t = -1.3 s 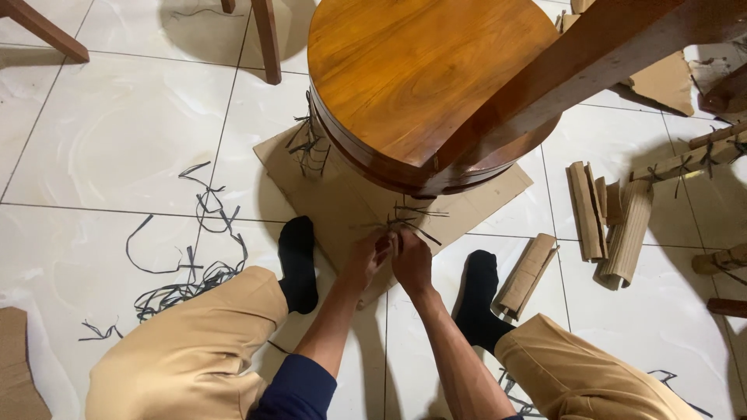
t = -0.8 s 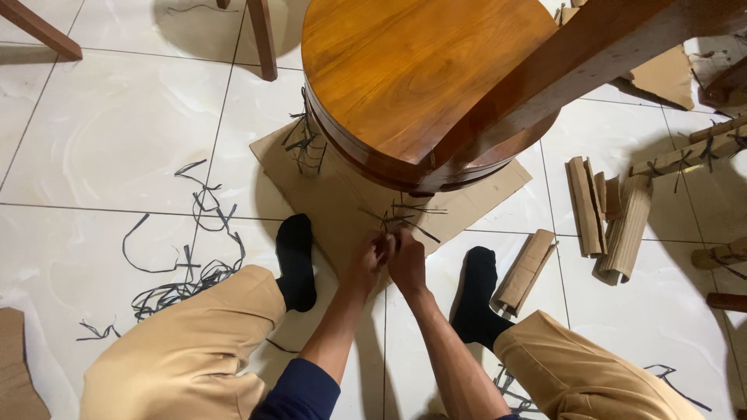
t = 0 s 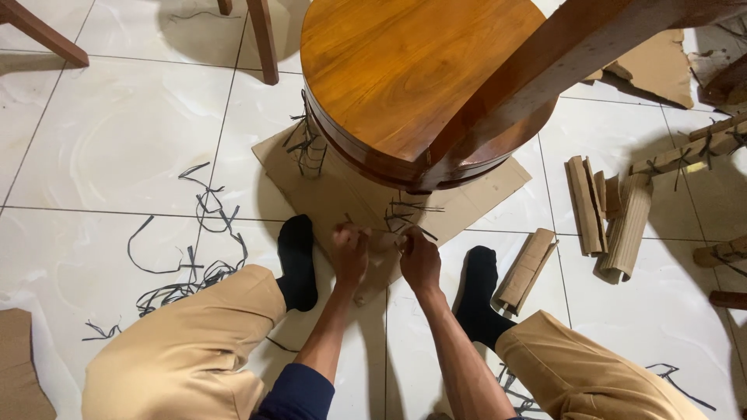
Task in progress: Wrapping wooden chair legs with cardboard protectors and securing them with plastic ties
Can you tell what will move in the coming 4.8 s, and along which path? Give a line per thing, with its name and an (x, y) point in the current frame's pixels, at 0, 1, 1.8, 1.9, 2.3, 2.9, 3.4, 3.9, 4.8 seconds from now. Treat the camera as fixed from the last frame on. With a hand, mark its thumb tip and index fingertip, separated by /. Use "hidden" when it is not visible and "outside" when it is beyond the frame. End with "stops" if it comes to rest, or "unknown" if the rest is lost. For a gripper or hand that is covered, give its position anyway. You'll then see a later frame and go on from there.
left hand: (367, 230)/(361, 232) (383, 229)/(381, 230) (389, 225)/(384, 229) (389, 228)/(384, 227) (388, 229)/(382, 229) (386, 234)/(385, 230) stops
right hand: (404, 241)/(399, 240) (410, 233)/(404, 231) (388, 245)/(388, 241) (390, 241)/(394, 235) (393, 242)/(393, 237) (395, 234)/(391, 230) (387, 239)/(388, 230) (394, 234)/(390, 232) (391, 234)/(389, 232)

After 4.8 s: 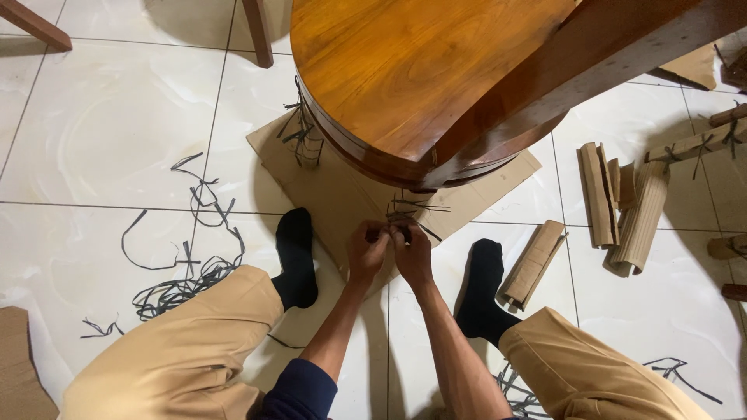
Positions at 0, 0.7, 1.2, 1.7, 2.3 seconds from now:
black plastic tie: hidden hidden hidden (238, 258) (358, 270)
left hand: (384, 231)/(384, 229) (367, 224)/(364, 225) (342, 251)/(337, 248) (270, 262)/(251, 254) (350, 267)/(351, 257)
right hand: (394, 230)/(393, 228) (428, 237)/(425, 238) (373, 279)/(372, 276) (358, 300)/(358, 301) (375, 269)/(364, 263)

